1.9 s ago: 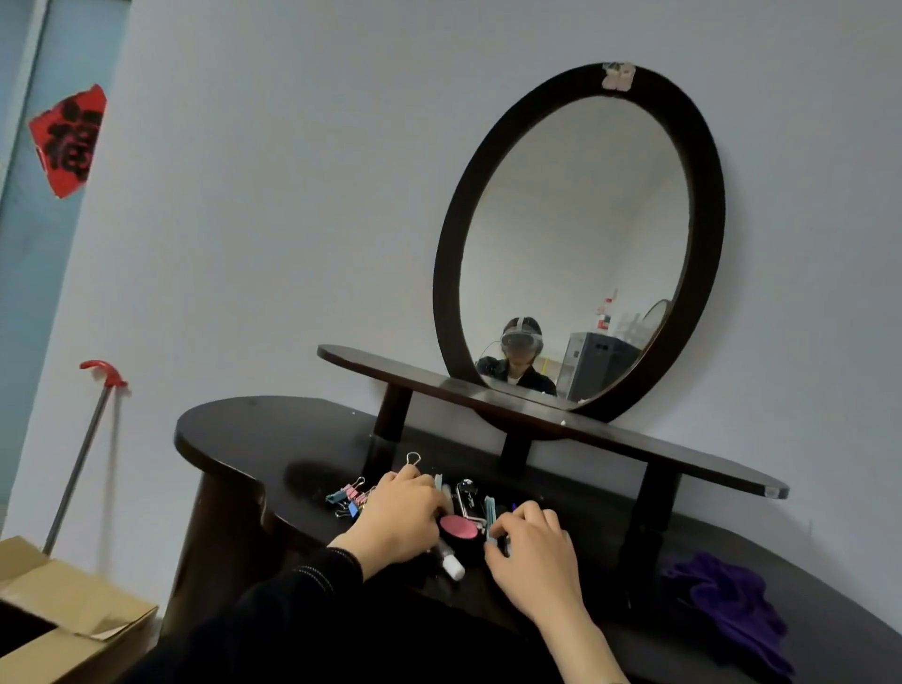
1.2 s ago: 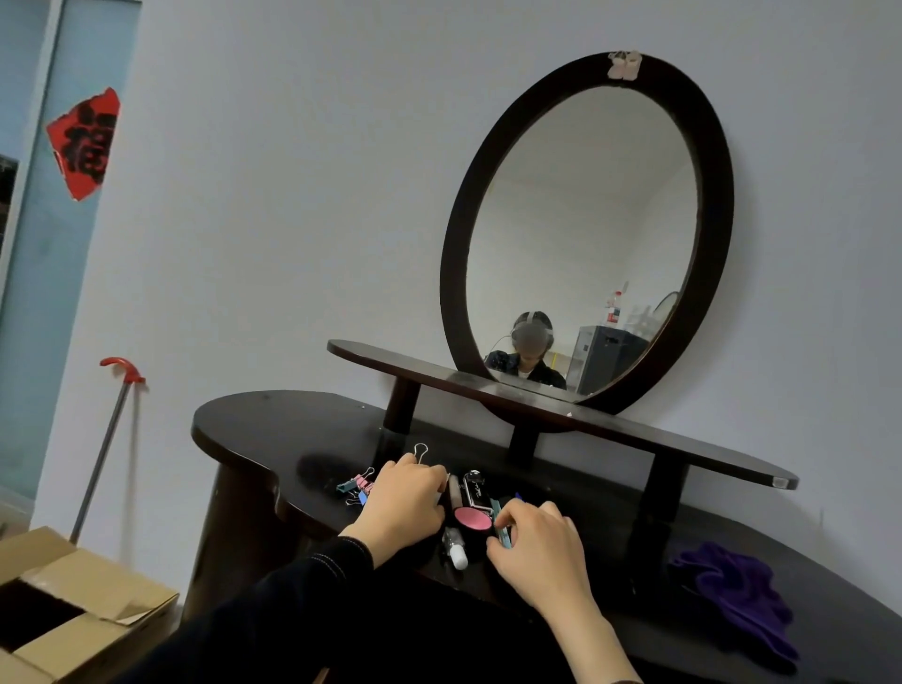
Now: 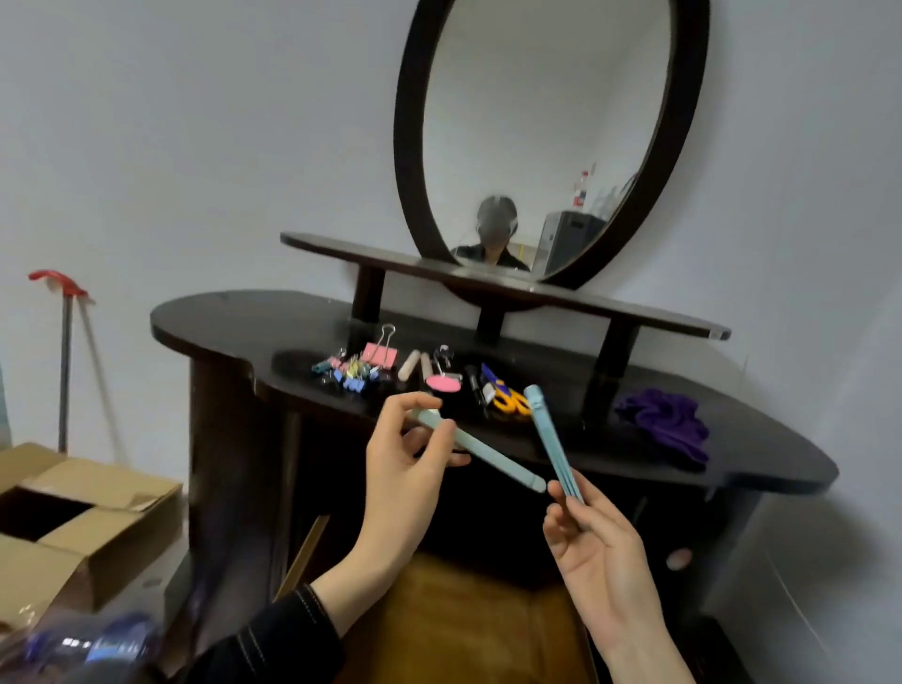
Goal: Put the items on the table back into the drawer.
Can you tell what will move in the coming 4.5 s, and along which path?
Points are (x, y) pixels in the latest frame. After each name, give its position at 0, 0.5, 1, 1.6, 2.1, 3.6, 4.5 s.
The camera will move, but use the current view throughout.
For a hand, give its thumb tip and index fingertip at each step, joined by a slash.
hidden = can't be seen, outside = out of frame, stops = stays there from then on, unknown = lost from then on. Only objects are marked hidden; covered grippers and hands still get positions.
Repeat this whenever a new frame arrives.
pale green pen: (479, 450) (447, 625) (444, 643) (448, 602) (444, 679) outside outside
light blue pen: (554, 446) (506, 572) (510, 594) (519, 636) outside outside outside
left hand: (451, 418)/(443, 405) (445, 568)/(450, 546) (441, 593)/(448, 577) (422, 600)/(416, 585) outside outside outside
right hand: (565, 505)/(557, 469) (526, 604)/(514, 580) (529, 609)/(521, 595) (514, 640)/(518, 640) outside outside (527, 680)/outside

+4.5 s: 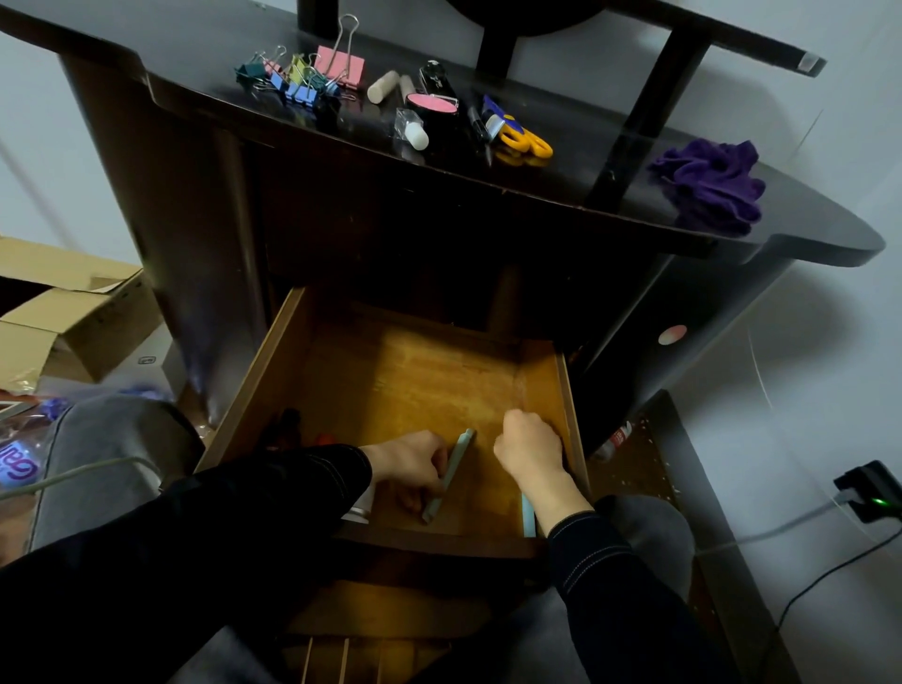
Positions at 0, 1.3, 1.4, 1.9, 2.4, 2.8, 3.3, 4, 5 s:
pale green pen: (448, 474) (514, 492) (514, 492) (502, 490) (499, 493) (483, 483) (507, 462) (493, 480) (521, 494)
left hand: (438, 488)/(439, 473) (516, 487)/(501, 488) (524, 497)/(503, 489) (501, 489)/(490, 506) (508, 485)/(499, 488) (499, 467)/(484, 479) (504, 453)/(512, 463) (498, 462)/(492, 466) (509, 475)/(504, 473)
right hand: (510, 433)/(506, 436) (546, 407)/(546, 394) (546, 408)/(547, 395) (548, 407)/(548, 396) (548, 409)/(548, 397) stops

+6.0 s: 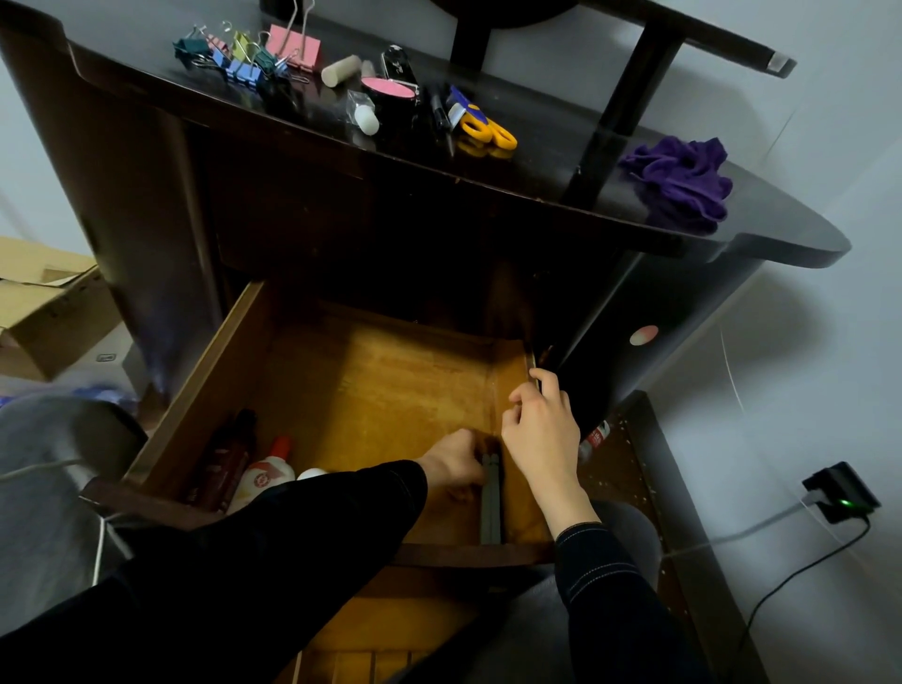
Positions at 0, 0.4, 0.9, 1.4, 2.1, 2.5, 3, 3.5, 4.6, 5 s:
blue and yellow scissors: (481, 123) (481, 123) (481, 123) (481, 123) (479, 117) (503, 117) (526, 113) (536, 111) (492, 393) (450, 460)
silver nail clipper: (397, 65) (397, 65) (397, 65) hidden hidden (451, 80) (465, 94) (469, 86) (410, 393) (414, 418)
left hand: (478, 477)/(481, 455) (481, 477)/(492, 444) (472, 357)/(480, 350) (422, 66)/(436, 60) (434, 80)/(402, 58) (431, 80)/(422, 58) (438, 76)/(453, 58) (445, 68)/(459, 46) (429, 394)/(429, 390) (427, 434)/(417, 421)
right hand: (516, 409)/(515, 401) (517, 408)/(516, 399) (516, 346)/(510, 330) (479, 115)/(513, 79) (472, 118)/(511, 88) (513, 113)/(512, 104) (555, 106)/(549, 97) (567, 107)/(563, 97) (534, 360)/(515, 338) (468, 421)/(445, 410)

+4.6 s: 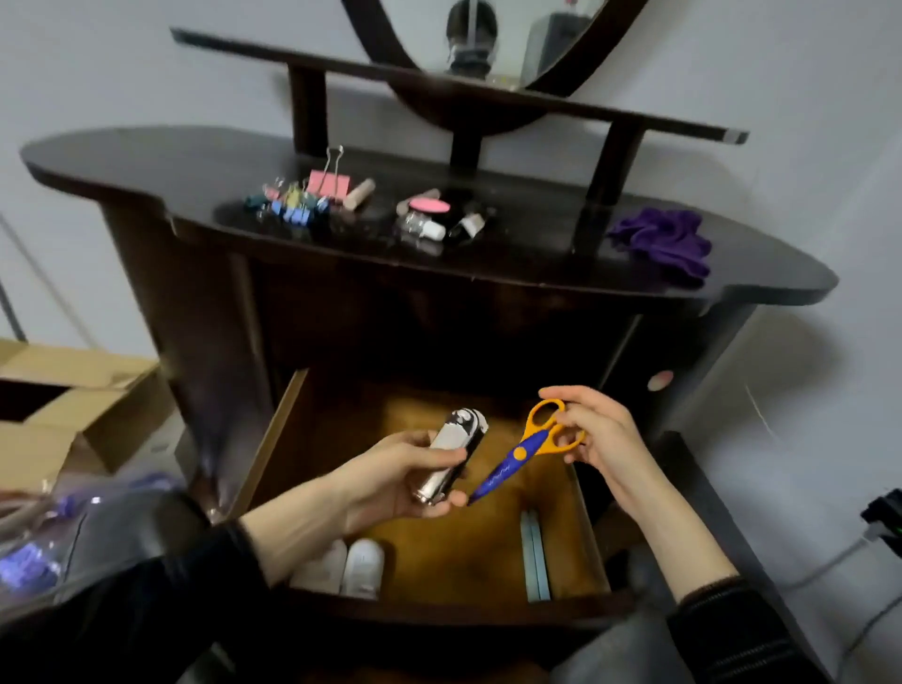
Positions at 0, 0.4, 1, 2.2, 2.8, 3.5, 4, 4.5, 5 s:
blue and yellow scissors: (524, 450) (490, 518) (494, 522) (513, 525) stops
silver nail clipper: (450, 457) (448, 478) (440, 515) (434, 500) (434, 500) (486, 542) (496, 558) (494, 567) (500, 573)
left hand: (469, 457)/(468, 453) (467, 494)/(456, 483) (468, 525)/(458, 517) (460, 505)/(450, 497) (457, 498)/(447, 496) (496, 521)/(479, 505) (490, 532)/(493, 514) (494, 541)/(492, 527) (501, 551)/(493, 538)
right hand: (559, 416)/(539, 397) (504, 478)/(481, 469) (503, 476)/(492, 464) (503, 507)/(502, 476) (512, 443)/(513, 423) (550, 470)/(543, 464) stops

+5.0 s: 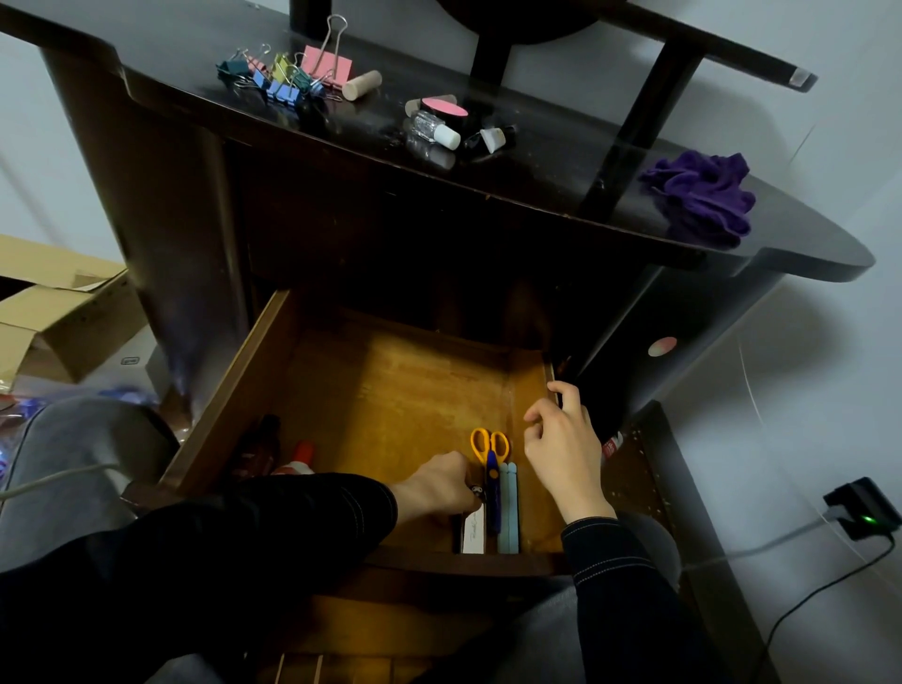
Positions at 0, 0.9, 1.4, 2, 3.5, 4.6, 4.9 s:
cream-capped cosmetic tube: (362, 85) (362, 85) (362, 85) (362, 85) hidden (413, 98) (414, 99)
left hand: (475, 500)/(468, 487) (473, 507)/(467, 494) (477, 511)/(469, 496) (476, 429)/(468, 425) (367, 85)/(378, 87) (415, 82)/(398, 101) (427, 91)/(403, 99)
right hand: (534, 430)/(529, 425) (534, 428)/(529, 423) (534, 429)/(529, 423) (528, 432)/(531, 414) (511, 120)/(513, 121) (507, 131)/(512, 118) (514, 129)/(521, 114)

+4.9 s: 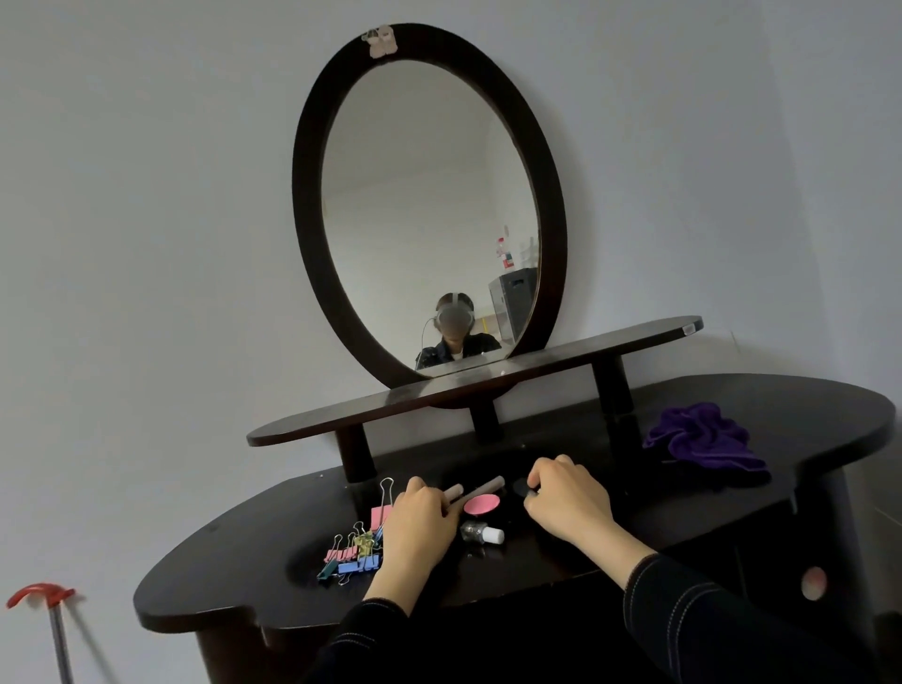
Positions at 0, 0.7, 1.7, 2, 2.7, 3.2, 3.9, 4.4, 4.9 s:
cream-capped cosmetic tube: (450, 495) (439, 436) outside outside outside outside outside outside outside
taupe cosmetic tube: (482, 491) (441, 456) outside outside outside outside outside outside outside
black makeup brush and pencil: (524, 489) (553, 469) outside outside outside outside outside outside outside
left hand: (459, 496)/(444, 507) (426, 482)/(439, 484) outside outside outside outside outside outside outside
right hand: (532, 488)/(530, 472) (544, 465)/(558, 498) outside outside outside outside outside outside outside

